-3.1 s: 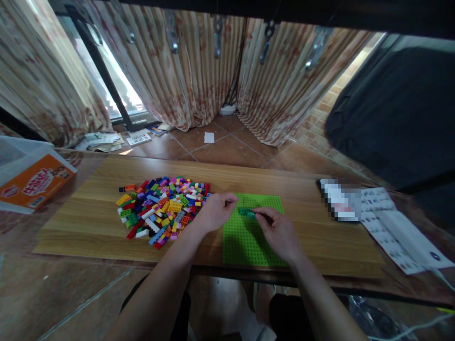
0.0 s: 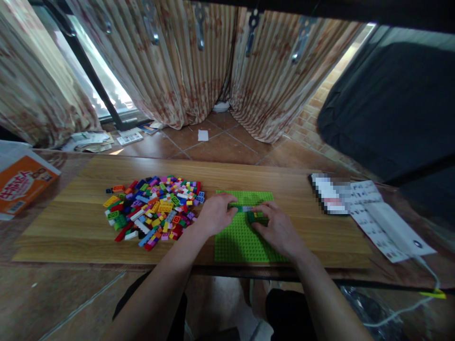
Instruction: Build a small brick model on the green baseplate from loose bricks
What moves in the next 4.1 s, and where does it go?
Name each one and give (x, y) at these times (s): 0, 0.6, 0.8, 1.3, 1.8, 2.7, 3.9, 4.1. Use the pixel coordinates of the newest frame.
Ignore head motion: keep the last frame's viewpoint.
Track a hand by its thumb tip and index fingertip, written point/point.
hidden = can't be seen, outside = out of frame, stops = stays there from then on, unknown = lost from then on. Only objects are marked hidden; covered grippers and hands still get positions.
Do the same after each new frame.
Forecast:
left hand: (235, 209)/(238, 204) (247, 211)/(246, 205) (248, 211)/(246, 205) (248, 210)/(246, 206) (247, 210)/(249, 208) (236, 199)/(241, 197) (166, 169)/(169, 172) (163, 169)/(167, 170)
right hand: (255, 223)/(250, 213) (263, 213)/(260, 210) (260, 214)/(257, 212) (255, 218)/(254, 211) (253, 217)/(255, 212) (259, 209)/(259, 211) (202, 225)/(200, 226) (203, 218)/(201, 220)

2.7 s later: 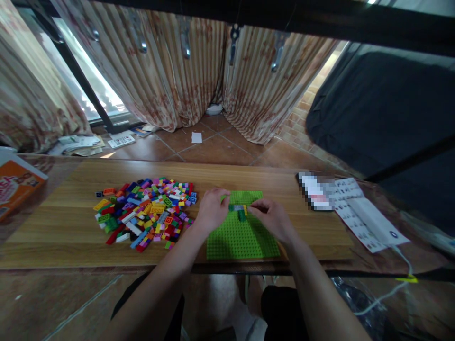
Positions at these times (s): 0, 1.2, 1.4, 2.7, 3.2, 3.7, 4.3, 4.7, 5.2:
long red brick: (191, 188) (191, 188) (191, 188) (191, 188) (190, 196) (201, 197) (251, 212) (252, 219) (248, 220)
left hand: (227, 198)/(232, 197) (157, 171)/(160, 174) (153, 171)/(157, 173) (161, 173)/(165, 175) (165, 174)/(169, 175) (176, 176)/(180, 176) (228, 197)/(233, 201) (229, 202)/(234, 202) (232, 207)/(235, 205)
right hand: (249, 208)/(249, 209) (194, 225)/(192, 226) (195, 219)/(193, 221) (197, 199)/(192, 196) (190, 199)/(186, 199) (202, 201)/(199, 199) (251, 214)/(249, 207) (255, 223)/(251, 213) (251, 225)/(247, 219)

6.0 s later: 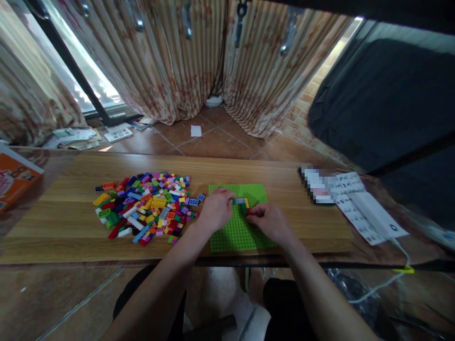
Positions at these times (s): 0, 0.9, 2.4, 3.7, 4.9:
left hand: (230, 200)/(237, 200) (220, 196)/(226, 194) (215, 190)/(223, 187) (148, 165)/(150, 163) (77, 168)/(73, 167)
right hand: (248, 218)/(248, 218) (270, 204)/(269, 206) (248, 228)/(245, 195) (195, 207)/(191, 201) (176, 200)/(174, 194)

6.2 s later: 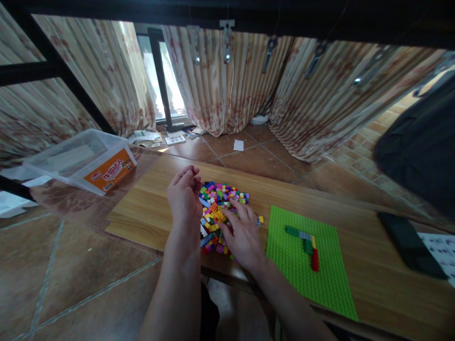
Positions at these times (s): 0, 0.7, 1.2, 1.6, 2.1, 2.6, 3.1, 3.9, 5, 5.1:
yellow brick: (220, 216) (251, 212) (303, 225) (312, 239) (302, 240) (302, 243) (304, 249) (312, 252) (308, 253) (307, 254)
left hand: (195, 171)/(194, 168) (242, 179)/(240, 176) (310, 228)/(306, 227) (315, 238)/(310, 240) (300, 238)/(301, 244) (299, 239)/(300, 246) (301, 246)/(301, 253) (307, 249)/(312, 259) (303, 246)/(306, 253) (303, 246)/(306, 253)
right hand: (220, 223)/(220, 211) (256, 210)/(247, 212) (315, 223)/(302, 219) (338, 243)/(329, 236) (317, 246)/(315, 249) (315, 246)/(314, 249) (314, 246)/(316, 251) (322, 238)/(322, 252) (314, 249)/(313, 251) (311, 252)/(315, 254)

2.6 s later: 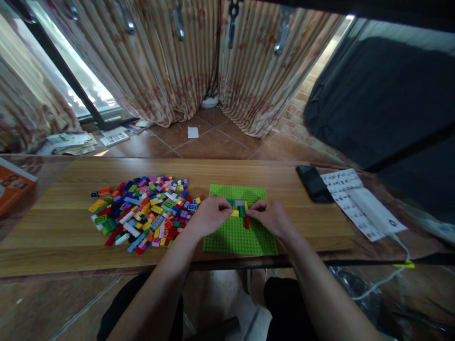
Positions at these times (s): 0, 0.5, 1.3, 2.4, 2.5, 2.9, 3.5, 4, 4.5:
yellow brick: (235, 213) (237, 217) (242, 218) stops
left hand: (230, 211)/(233, 216) (232, 215)/(235, 221) (237, 217)/(242, 224) (236, 215)/(239, 220) (236, 215)/(239, 220) (236, 217)/(237, 221) (219, 200)/(221, 210) (217, 204)/(221, 210) (216, 205)/(222, 207)
right hand: (247, 211)/(248, 214) (246, 212)/(250, 215) (250, 203)/(253, 214) (245, 214)/(248, 216) (244, 217)/(249, 218) (243, 218)/(247, 220) (245, 215)/(250, 221) (242, 219)/(249, 224) (255, 210)/(252, 213)

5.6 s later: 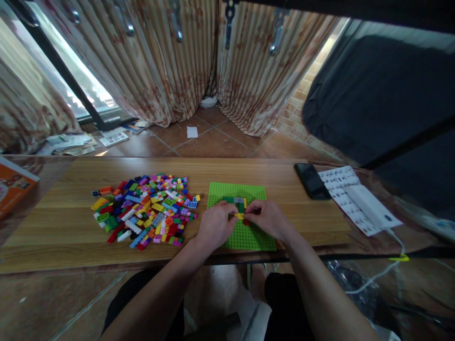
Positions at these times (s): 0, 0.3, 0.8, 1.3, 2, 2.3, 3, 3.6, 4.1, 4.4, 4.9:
left hand: (235, 216)/(237, 217) (235, 217)/(238, 219) (236, 216)/(238, 221) (234, 217)/(236, 222) (231, 219)/(236, 214) (202, 198)/(209, 192) (194, 203)/(200, 202) (156, 207)/(168, 198) (164, 203)/(167, 206) (181, 209)/(169, 202) (173, 207)/(169, 190)
right hand: (245, 216)/(245, 218) (244, 216)/(244, 218) (244, 217)/(244, 219) (247, 215)/(244, 218) (249, 209)/(248, 211) (251, 202)/(249, 207) (245, 203)/(245, 209) (243, 203)/(242, 208) stops

